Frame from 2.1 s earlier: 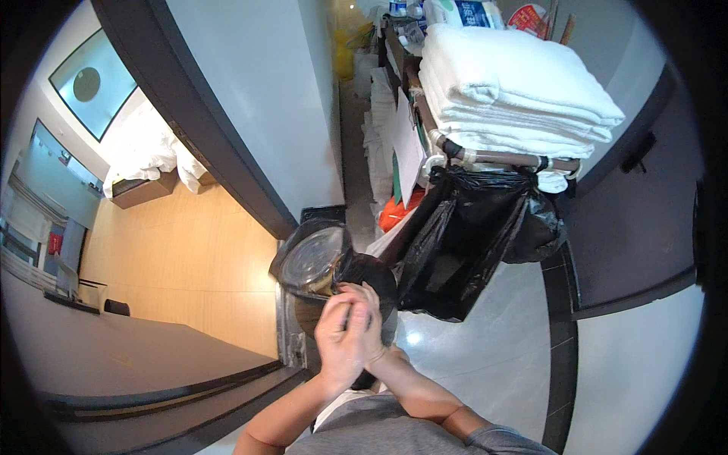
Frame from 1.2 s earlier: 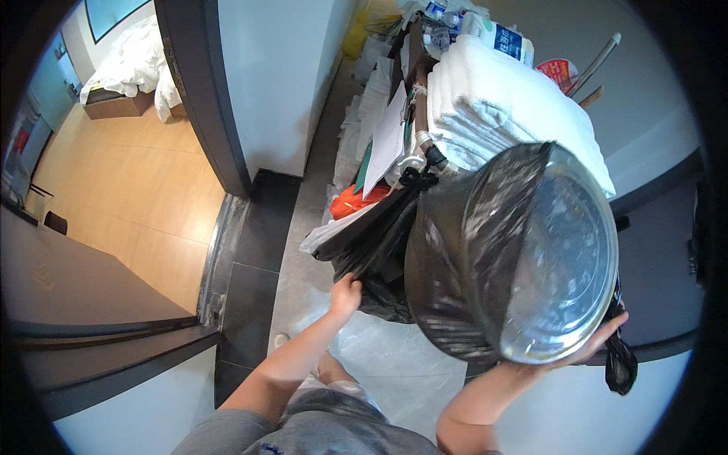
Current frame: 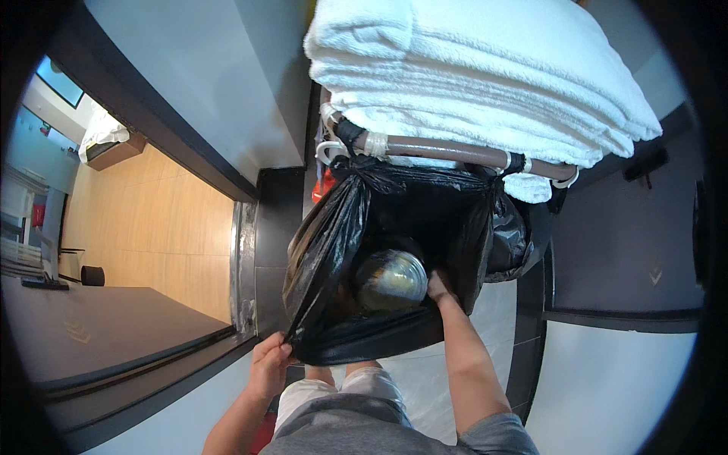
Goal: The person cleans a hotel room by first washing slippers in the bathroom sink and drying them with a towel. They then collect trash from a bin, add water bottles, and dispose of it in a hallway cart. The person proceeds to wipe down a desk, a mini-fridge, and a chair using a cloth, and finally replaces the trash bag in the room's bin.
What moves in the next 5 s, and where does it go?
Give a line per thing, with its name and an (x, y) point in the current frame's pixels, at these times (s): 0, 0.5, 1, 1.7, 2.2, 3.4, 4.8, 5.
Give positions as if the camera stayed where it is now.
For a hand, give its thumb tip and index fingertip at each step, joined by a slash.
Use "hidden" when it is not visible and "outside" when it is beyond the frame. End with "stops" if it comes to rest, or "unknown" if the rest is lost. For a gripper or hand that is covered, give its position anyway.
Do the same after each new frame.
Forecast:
large black garbage sack: (381, 262) (406, 256) (420, 260) (394, 265) (389, 267) hidden hidden hidden
left hand: (285, 343)/(287, 345) (302, 316)/(305, 319) (320, 322)/(321, 328) (278, 307)/(276, 312) (270, 316)/(270, 321) (145, 266)/(149, 265) (90, 295)/(91, 294) (68, 312)/(70, 313)
right hand: (436, 277)/(437, 273) (431, 301)/(432, 299) (371, 312)/(377, 274) (383, 312)/(383, 311) (349, 270)/(347, 265) (258, 206)/(268, 204) (81, 254)/(84, 255) (76, 255)/(78, 257)

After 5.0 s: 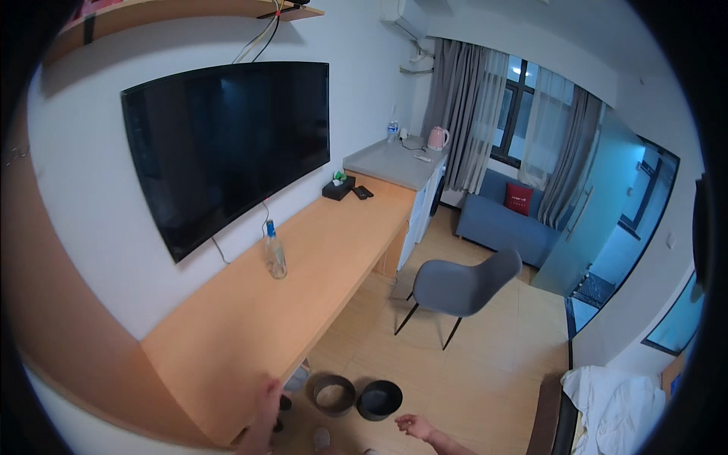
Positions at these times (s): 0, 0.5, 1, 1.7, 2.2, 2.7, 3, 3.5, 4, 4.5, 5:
clear glass bottle with blue neck: (275, 251) (272, 257) (289, 322) hidden hidden hidden hidden hidden hidden hidden hidden
left hand: (281, 385)/(280, 385) (278, 243)/(262, 235) (247, 328)/(250, 332) unknown
right hand: (401, 426)/(397, 422) outside (427, 413)/(424, 414) outside unknown

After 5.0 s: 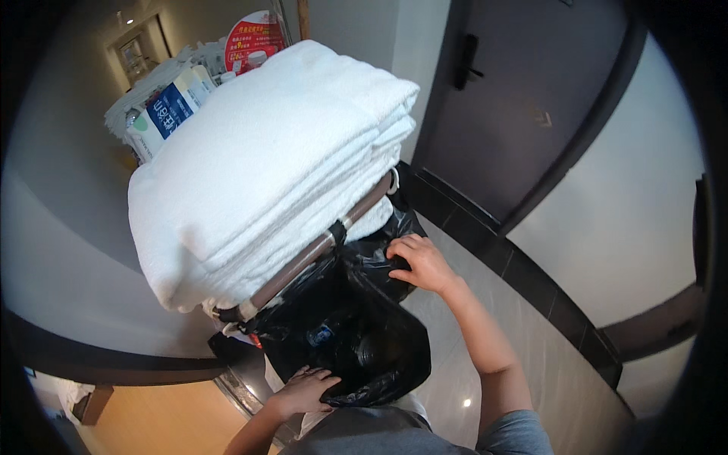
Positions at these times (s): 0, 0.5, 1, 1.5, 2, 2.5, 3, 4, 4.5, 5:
empty black bin liner: hidden hidden hidden (329, 436) (405, 308) (387, 284) (394, 272) (431, 253) hidden hidden
gray cleaning cloth: hidden hidden hidden hidden hidden hidden hidden (374, 169) (433, 242) (427, 284)
flat mop with metal handle: hidden hidden hidden (337, 108) (337, 108) (337, 108) (337, 108) (337, 108) (307, 122) (314, 116)
left hand: (331, 405)/(336, 379) (384, 301)/(369, 292) (406, 353)/(400, 332) outside (381, 315)/(384, 320) (431, 310)/(404, 295) (439, 293)/(424, 281) (452, 223)/(435, 213) (448, 233)/(437, 236) (449, 276)/(438, 280)
right hand: (396, 266)/(396, 252) (394, 274)/(388, 267) (415, 305)/(394, 277) (422, 283)/(414, 276) (396, 282)/(388, 272) (408, 189)/(403, 188) (429, 258)/(423, 261) (379, 168)/(381, 174) (311, 130)/(301, 113) (308, 128)/(306, 123)

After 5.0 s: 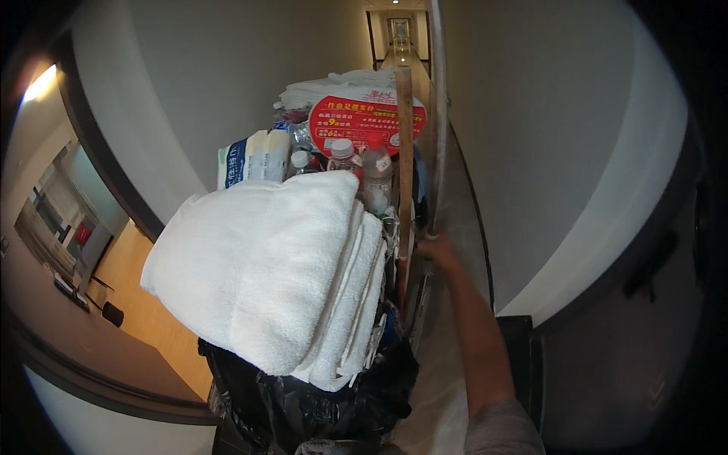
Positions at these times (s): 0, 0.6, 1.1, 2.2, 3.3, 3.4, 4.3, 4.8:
empty black bin liner: hidden outside outside (129, 365) (116, 300) (115, 297) (93, 262) (95, 266)
gray cleaning cloth: (330, 448) outside outside (123, 339) (109, 300) (109, 298) (95, 259) (97, 264)
flat mop with metal handle: (433, 233) (485, 365) outside (169, 288) (134, 216) (133, 215) (118, 202) (135, 201)
left hand: outside outside outside (119, 333)/(126, 337) (107, 301)/(107, 304) (107, 299)/(106, 301) (91, 262)/(91, 263) (89, 269)/(89, 272)
right hand: (419, 240)/(426, 232) (464, 380)/(466, 375) outside (170, 313)/(170, 311) (134, 233)/(135, 231) (132, 231)/(133, 230) (117, 210)/(118, 209) (134, 194)/(136, 195)

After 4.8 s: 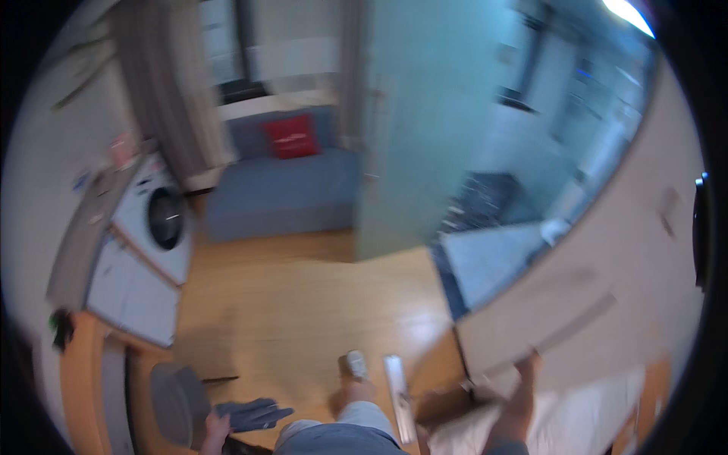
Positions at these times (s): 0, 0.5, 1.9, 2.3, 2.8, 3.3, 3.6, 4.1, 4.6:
empty black bin liner: (241, 448) (219, 342) (50, 232) (59, 286) (74, 341) (81, 337) (81, 336) (79, 337) (95, 337)
gray cleaning cloth: (250, 414) (201, 297) (49, 205) (56, 243) (69, 271) (51, 289) (54, 242) (42, 300) (71, 297)
left hand: (213, 420)/(206, 412) (182, 291)/(185, 292) (29, 218)/(33, 222) (54, 275)/(56, 281) (74, 328)/(71, 334) (78, 330)/(80, 336) (78, 331)/(81, 336) (78, 328)/(80, 334) (80, 353)/(86, 350)
right hand: (517, 344)/(513, 343) (326, 298)/(322, 297) (74, 179)/(71, 174) (82, 213)/(80, 215) (72, 270)/(66, 276) (52, 297)/(49, 297) (54, 242)/(49, 242) (42, 308)/(38, 308) (78, 299)/(70, 303)

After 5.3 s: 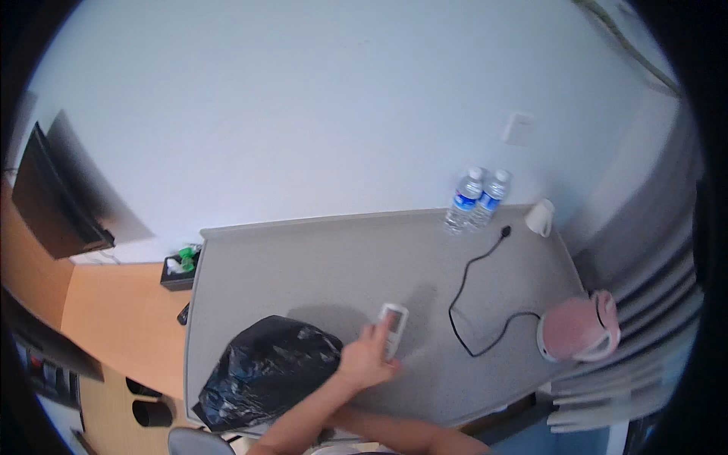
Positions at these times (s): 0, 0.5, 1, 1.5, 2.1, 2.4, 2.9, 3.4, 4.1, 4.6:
empty black bin liner: (271, 370) (254, 385) (221, 376) (198, 403) (223, 370) (228, 383) (192, 359) (331, 312) (493, 353) (486, 359)
gray cleaning cloth: (322, 342) (385, 297) (316, 299) (242, 389) (349, 376) (346, 374) (347, 252) (447, 399) (607, 324) (589, 306)
white remote control: (390, 330) (284, 329) (282, 349) (233, 341) (188, 302) (213, 306) (202, 316) hidden hidden hidden
left hand: (392, 363)/(386, 317) (300, 348)/(282, 320) (289, 392)/(280, 332) (201, 351)/(234, 343) (185, 310)/(184, 306) (206, 314)/(204, 311) (156, 331)/(156, 332) (440, 342)/(446, 327) (561, 363)/(543, 360) (543, 376)/(534, 339)
right hand: (298, 411)/(282, 392) (391, 286)/(394, 269) (315, 294)/(320, 271) (257, 413)/(248, 395) (377, 359)/(369, 352) (378, 349)/(375, 340) (329, 271)/(335, 256) (412, 413)/(412, 396) (611, 335)/(609, 327) (580, 353)/(588, 333)

